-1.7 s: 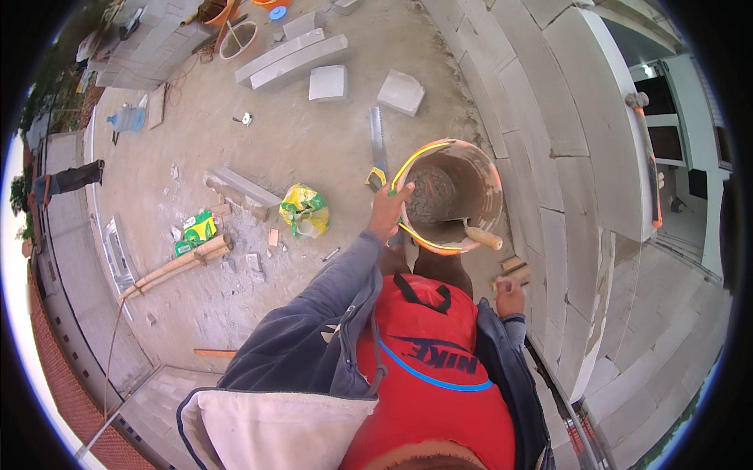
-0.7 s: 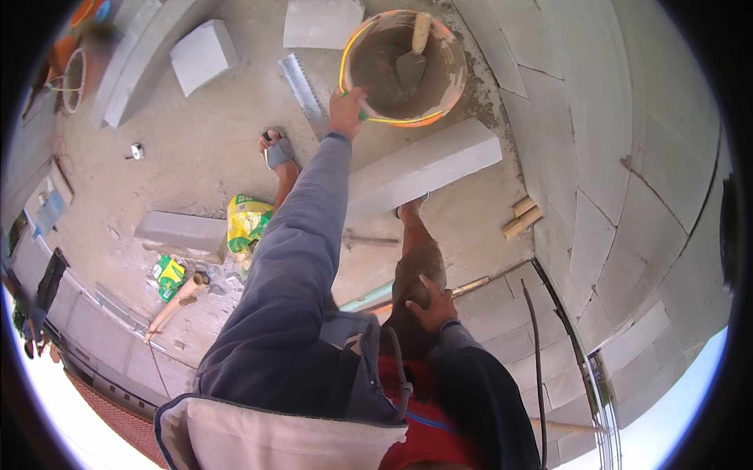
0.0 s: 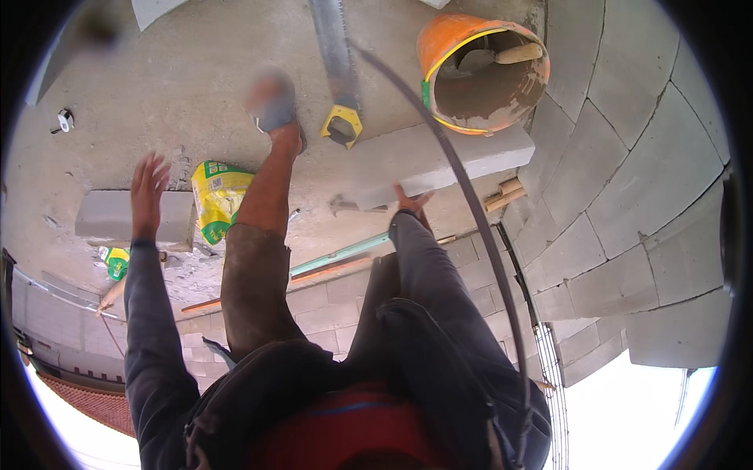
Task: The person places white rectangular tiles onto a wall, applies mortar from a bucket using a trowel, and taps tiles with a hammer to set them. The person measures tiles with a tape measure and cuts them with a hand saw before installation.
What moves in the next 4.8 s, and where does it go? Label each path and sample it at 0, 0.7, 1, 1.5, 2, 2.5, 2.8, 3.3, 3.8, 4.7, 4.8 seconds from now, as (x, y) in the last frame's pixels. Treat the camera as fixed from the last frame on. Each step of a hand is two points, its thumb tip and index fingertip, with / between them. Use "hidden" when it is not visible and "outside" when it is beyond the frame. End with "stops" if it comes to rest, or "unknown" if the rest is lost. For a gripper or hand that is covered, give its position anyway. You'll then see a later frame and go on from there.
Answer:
white rectangular block: (438, 164) (492, 241) (509, 247) (521, 269) (505, 256) (502, 251) (496, 249) (499, 264) (465, 316) (435, 325) (426, 325)
left hand: (152, 170)/(155, 153) (442, 306)/(439, 278) (503, 310)/(505, 282) (530, 283)/(532, 258) (514, 242)/(512, 219) (512, 241)/(510, 219) (512, 238)/(502, 211) (538, 267)/(519, 237) (462, 280)/(450, 271) (465, 198)/(464, 188) (437, 204)/(440, 203)
right hand: (394, 185)/(432, 189) (502, 266)/(488, 247) (503, 264)/(492, 246) (501, 258)/(490, 244) (487, 255)/(480, 246) (487, 249)/(479, 239) (486, 249)/(477, 234) (501, 254)/(493, 238) (477, 306)/(467, 295) (452, 381)/(450, 351) (445, 380)/(448, 350)

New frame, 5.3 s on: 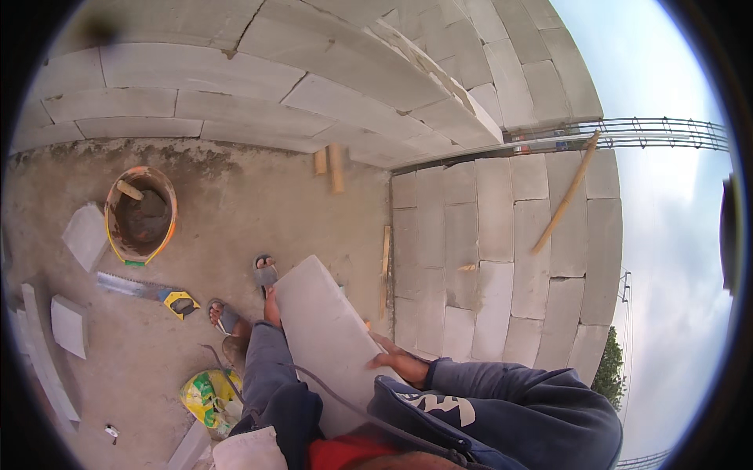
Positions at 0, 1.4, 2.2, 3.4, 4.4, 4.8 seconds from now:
white rectangular block: (332, 341) (466, 294) (566, 128) (469, 55) (476, 62) (481, 66)
left hand: (275, 284)/(289, 279) (471, 241)/(473, 251) (527, 95)/(539, 107) (386, 283)/(374, 287) (408, 275)/(396, 278) (404, 291)/(393, 295)
right hand: (370, 362)/(366, 336) (494, 307)/(512, 286) (585, 180)/(594, 140) (501, 93)/(490, 55) (489, 87)/(485, 53) (490, 88)/(484, 54)

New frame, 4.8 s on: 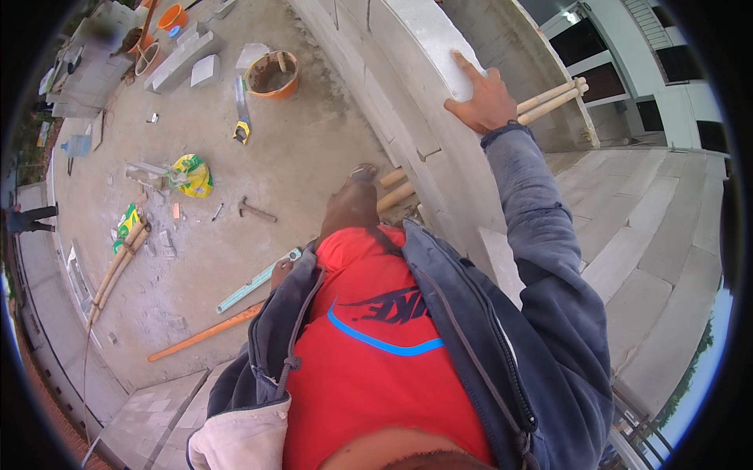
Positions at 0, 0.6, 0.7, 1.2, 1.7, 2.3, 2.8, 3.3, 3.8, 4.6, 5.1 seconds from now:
white rectangular block: (429, 59) (442, 75) (437, 76) (468, 117) (455, 96) (432, 50) (428, 53) (441, 65) (439, 63) (439, 74) (431, 60)
hammer with orange and black handle: outside outside outside outside outside outside outside (439, 8) (447, 1) outside (442, 5)
left hand: (291, 259)/(288, 255) (284, 250)/(285, 247) (283, 251)/(284, 249) (450, 201)/(426, 150) (469, 205)/(437, 147) (491, 119)/(503, 82) (508, 128)/(519, 94) (492, 129)/(503, 82) (503, 130)/(495, 92) (489, 132)/(495, 103) (483, 127)/(496, 92)
right hand: (451, 101)/(455, 54) (447, 100)/(456, 49) (443, 97)/(450, 47) (487, 162)/(488, 106) (489, 165)/(491, 103) outside outside (469, 29)/(482, 36) (484, 64)/(482, 65) (482, 12)/outside (493, 46)/(483, 14)

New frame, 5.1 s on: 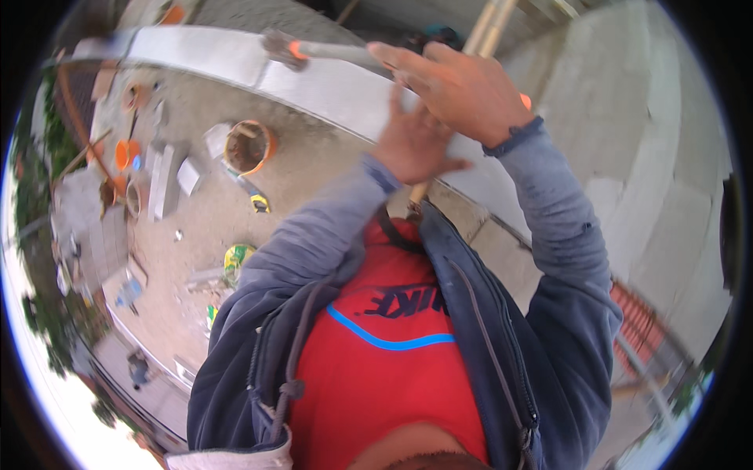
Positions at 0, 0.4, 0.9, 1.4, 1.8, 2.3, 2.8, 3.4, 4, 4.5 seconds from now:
white rectangular block: (376, 117) (438, 147) (464, 161) (463, 165) (463, 166) (464, 161) (451, 153) (411, 132) (381, 122) (376, 121)
hammer with orange and black handle: (341, 54) (554, 195) (510, 306) (508, 258) (504, 259) (508, 262) (512, 314) (569, 226) (504, 84) (459, 131)
left hand: (467, 163)/(462, 107) (459, 155)/(453, 108) (435, 186)/(490, 131) (412, 157)/(492, 145) (409, 158)/(488, 144) (413, 163)/(488, 145) (453, 151)/(475, 129) (459, 161)/(476, 132) (463, 160)/(480, 134) (457, 165)/(482, 142)
right hand: (430, 85)/(391, 52) (562, 260)/(581, 238) (505, 320)/(506, 321) (500, 282)/(512, 273) (497, 283)/(508, 275) (492, 279)/(502, 273) (524, 347)/(535, 335) (556, 260)/(574, 240) (497, 83)/(508, 79) (489, 129)/(480, 110)

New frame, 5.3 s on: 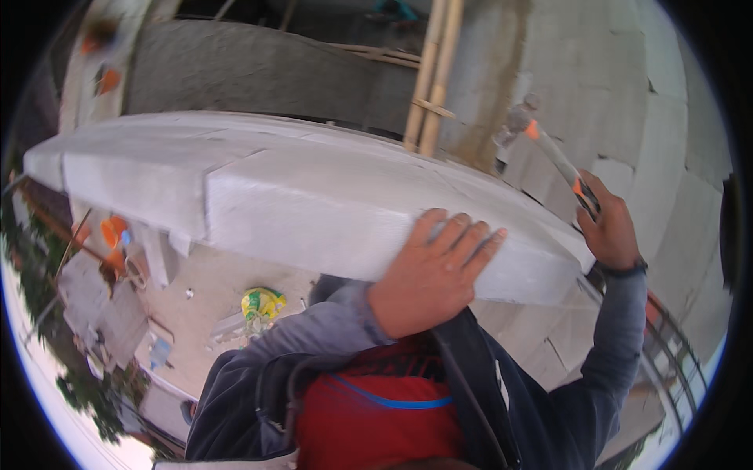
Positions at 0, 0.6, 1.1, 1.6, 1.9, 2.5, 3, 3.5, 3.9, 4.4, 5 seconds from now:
white rectangular block: (388, 235) (379, 209) (374, 213) (435, 230) (472, 254) (486, 256) (481, 257) (453, 229) (424, 217) (383, 199) (357, 172)
hammer with orange and black handle: (555, 156) (268, 204) (257, 218) (558, 324) (545, 309) (551, 280) (541, 284) (560, 316) (566, 282) (432, 455) (191, 187)
left hand: (468, 278)/(500, 235) (476, 258)/(496, 208) (483, 249)/(493, 203) (528, 244)/(514, 202) (545, 250)/(530, 214) (540, 249)/(525, 210) (539, 249)/(527, 213) (467, 224)/(464, 175) unknown
right hand: (584, 213)/(580, 174) (370, 200)/(300, 193) (378, 219)/(314, 199) (540, 345)/(544, 339) (539, 325)/(530, 326) (547, 285)/(536, 286) (535, 301)/(528, 300) (558, 348)/(563, 339) (571, 314)/(578, 301) (426, 417)/(454, 377) (256, 218)/(229, 176)

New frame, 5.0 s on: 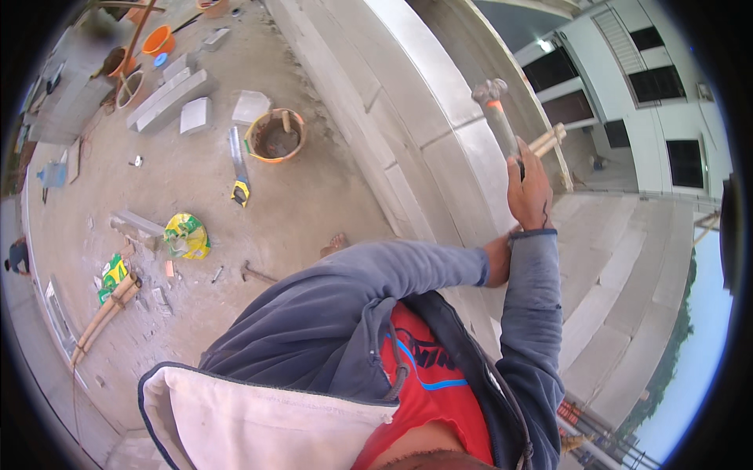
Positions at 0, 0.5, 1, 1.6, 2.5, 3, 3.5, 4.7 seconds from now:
white rectangular block: (482, 206) (495, 247) stops
hammer with orange and black handle: (502, 129) (489, 135) (495, 156) stops
small silver tape measure: (138, 161) (138, 161) (138, 161) (138, 161) (150, 145) (172, 135) (211, 165) (511, 255)
left hand: (509, 286)/(524, 272) (265, 243)/(258, 234) (247, 245)/(242, 245) (167, 185)/(169, 190) (157, 145)/(153, 147) (176, 142)/(185, 127) (223, 162)/(228, 162) (496, 246)/(486, 235)
right hand: (519, 170)/(526, 153) (494, 152)/(503, 138) (306, 140)/(304, 133) (239, 113)/(245, 111) (191, 177)/(198, 180) (182, 140)/(187, 145) (318, 287)/(324, 288) (487, 369)/(486, 363)

